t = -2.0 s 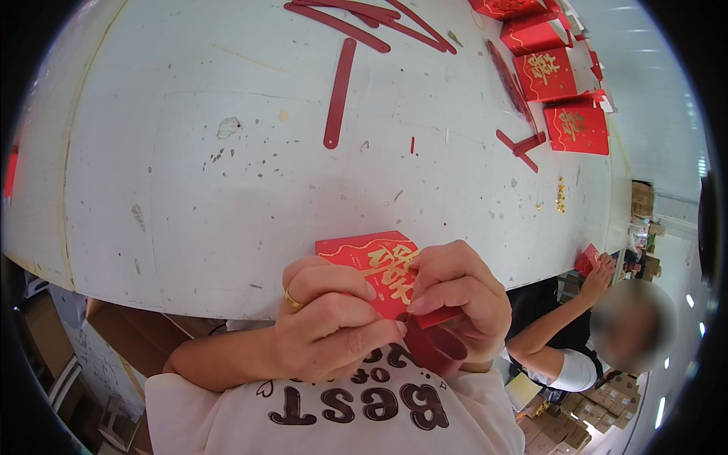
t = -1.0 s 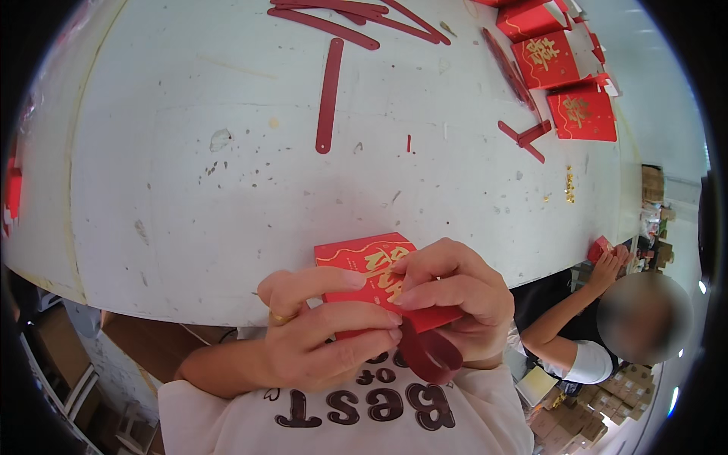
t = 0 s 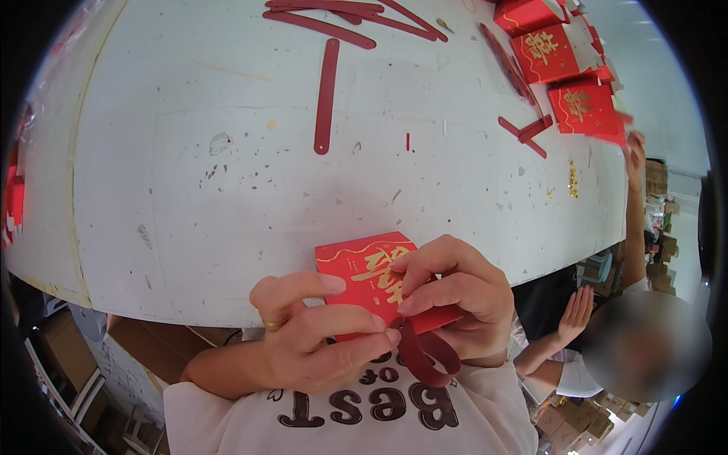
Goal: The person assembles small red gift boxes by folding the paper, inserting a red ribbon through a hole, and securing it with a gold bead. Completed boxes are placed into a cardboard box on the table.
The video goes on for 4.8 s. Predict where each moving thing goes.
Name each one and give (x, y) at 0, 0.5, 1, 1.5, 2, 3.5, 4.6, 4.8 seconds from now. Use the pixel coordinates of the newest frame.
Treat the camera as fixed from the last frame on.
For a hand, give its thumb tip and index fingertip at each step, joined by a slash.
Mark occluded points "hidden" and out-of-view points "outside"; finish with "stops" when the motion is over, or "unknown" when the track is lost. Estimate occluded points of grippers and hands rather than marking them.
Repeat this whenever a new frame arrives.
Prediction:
red gift box with handle: (370, 273) (374, 274) (375, 278) (395, 313) (404, 309) hidden hidden hidden
looped dark red handle strap: (428, 355) (428, 347) (433, 319) (449, 332) (430, 296) hidden hidden hidden
large clear plastic bag: hidden hidden hidden hidden hidden outside (302, 80) (311, 68)
small packet of gold beads: hidden hidden hidden hidden hidden hidden (164, 52) outside
left hand: (378, 330)/(384, 342) (364, 320)/(372, 334) (385, 312)/(370, 295) (384, 290)/(397, 280) (395, 293)/(395, 289) (132, 21)/(135, 25) outside unknown
right hand: (405, 329)/(405, 307) (410, 319)/(415, 310) (414, 319)/(420, 289) (444, 332)/(432, 318) (442, 282)/(442, 274) (408, 234)/(403, 207) (260, 53)/outside (311, 21)/outside

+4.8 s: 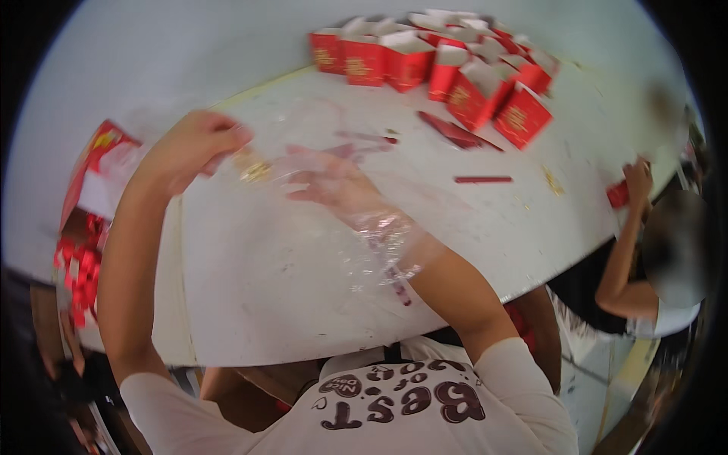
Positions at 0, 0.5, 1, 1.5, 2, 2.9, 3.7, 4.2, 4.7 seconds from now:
large clear plastic bag: (324, 199) (314, 182) (211, 90) stops
small packet of gold beads: (253, 167) (293, 151) (392, 200) (422, 219) (418, 204) stops
clear plastic strap bag: (452, 132) (452, 132) (452, 132) (452, 132) (449, 124) (463, 177) (470, 188) (451, 220) (447, 218)
bundle of dark red straps: (452, 131) (452, 131) (452, 131) (452, 131) (450, 130) (464, 177) (465, 191) (443, 237) (435, 220)
left hand: (253, 137)/(238, 153) (228, 108)/(231, 107) (203, 115)/(184, 116) (424, 218)/(428, 213) (413, 201)/(401, 181) (421, 165)/(425, 175) (418, 184)/(419, 183) (443, 221)/(446, 211) (422, 210)/(428, 206)
right hand: (304, 189)/(288, 149) (307, 159)/(302, 150) (411, 194)/(402, 194) (444, 216)/(440, 207) (472, 132)/(470, 135) (506, 182)/(495, 187) (506, 195)/(505, 194) (463, 213)/(479, 218) (476, 209)/(473, 196)

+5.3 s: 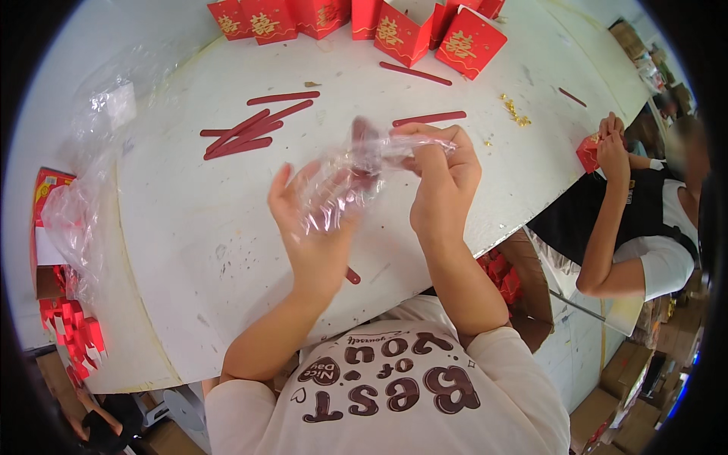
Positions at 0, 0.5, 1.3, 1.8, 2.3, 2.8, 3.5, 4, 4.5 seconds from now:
clear plastic strap bag: (358, 173) (351, 129) (428, 64) (419, 51) (385, 63) (362, 69) (347, 80) (146, 140) (252, 147)
bundle of dark red straps: (363, 159) (300, 146) (431, 57) (435, 46) (399, 64) (369, 67) (368, 82) (524, 76) (504, 91)
left hand: (343, 192)/(303, 161) (267, 143)/(280, 137) (381, 8)/(373, 1) (399, 15)/(388, 1) (359, 33)/(368, 24) (300, 57)/(328, 76) (295, 82)/(319, 105) (134, 170)/(144, 181) (189, 160)/(210, 162)
right hand: (419, 141)/(414, 139) (466, 148)/(461, 144) (451, 132)/(448, 131) (458, 119)/(430, 118) (426, 102)/(383, 116) (432, 105)/(424, 92) (401, 125)/(390, 113) (532, 88)/(538, 89) (353, 161)/(332, 144)

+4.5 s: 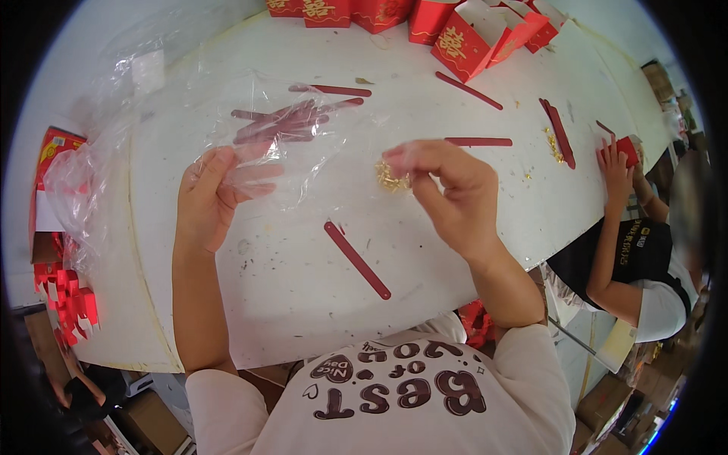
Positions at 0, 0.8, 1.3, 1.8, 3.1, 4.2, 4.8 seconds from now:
small packet of gold beads: (392, 175) (392, 175) (392, 175) (407, 185) (414, 216) (432, 185) (443, 163)
loose pile of dark red straps: (287, 123) (287, 123) (314, 124) (408, 128) stops
left hand: (224, 146)/(247, 152) (342, 264)/(356, 235) (322, 153)/(305, 89) (375, 139)/(359, 87) (406, 222)/(414, 209) (421, 150)/(423, 156) (420, 160)/(419, 157)
right hand: (413, 181)/(397, 161) (487, 144)/(483, 132) (342, 130)/(333, 123) (420, 201)/(418, 180) (432, 225)/(435, 216) (466, 198)/(465, 185) (466, 171)/(467, 167)

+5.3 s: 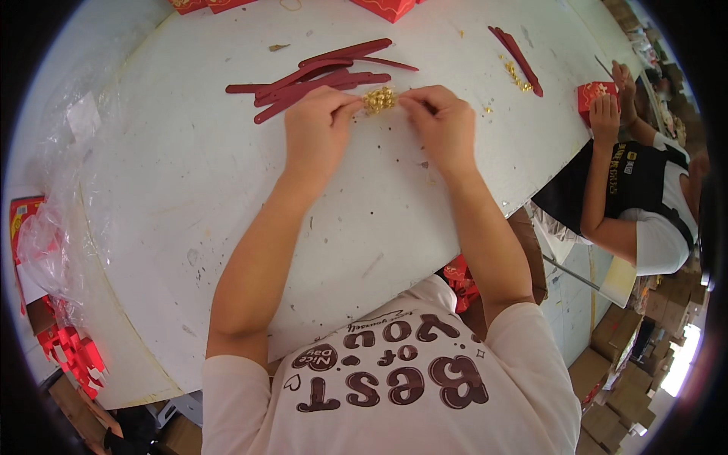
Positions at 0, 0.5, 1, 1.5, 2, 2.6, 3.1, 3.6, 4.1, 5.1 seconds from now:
small packet of gold beads: (380, 100) (371, 93) (385, 89) (398, 100) (367, 101) (371, 93) (359, 59) hidden hidden hidden
open red gift box: (189, 5) (189, 5) (189, 5) (189, 5) (189, 5) (189, 5) (189, 5) (189, 5) (189, 5) outside
open red gift box: (384, 8) (384, 8) (384, 8) (384, 8) (384, 8) (384, 8) (384, 8) (384, 8) (384, 8) outside
left hand: (355, 103)/(353, 99) (349, 89)/(351, 78) (376, 84)/(377, 76) (382, 93)/(380, 91) (343, 86)/(343, 91) (343, 67)/(336, 83) (326, 73)/(328, 69) (163, 191)/(167, 193) (263, 344)/(258, 334) outside
right hand: (401, 102)/(402, 101) (410, 77)/(402, 59) (404, 82)/(402, 74) (397, 76)/(401, 85) (430, 99)/(430, 91) (418, 83)/(416, 82) (383, 59)/(377, 60) (194, 167)/(184, 132) outside (455, 32)/(503, 18)

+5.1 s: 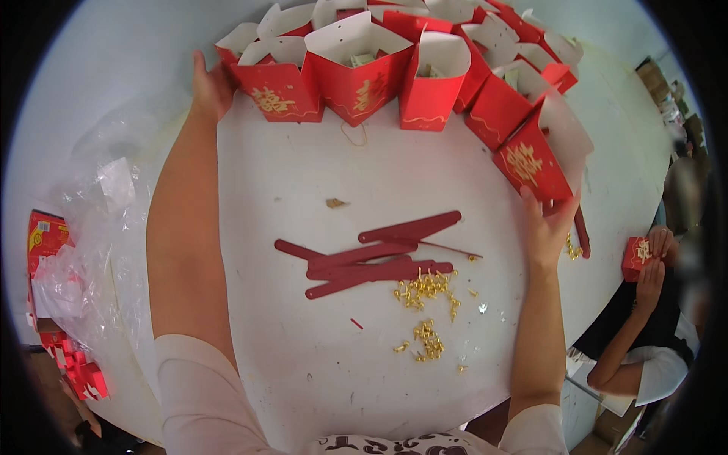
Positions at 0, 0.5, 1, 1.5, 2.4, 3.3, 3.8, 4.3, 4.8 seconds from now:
red gift box with candy: (280, 83) (346, 232) (333, 405) (335, 454) (371, 438) (348, 448) (342, 446) (353, 441) (363, 439)
open red gift box: (237, 57) (341, 132) (380, 154) stops
open red gift box: (544, 154) (526, 159) stops
left hand: (197, 52)/(236, 46) (283, 104)/(354, 104) (362, 404)/(238, 335) outside/(266, 402) outside/(319, 443) outside outside/(315, 454) outside outside
right hand: (521, 190)/(569, 168) (513, 230)/(578, 192) (319, 386)/(345, 393) outside/(382, 420) outside outside outside/(349, 450) outside outside

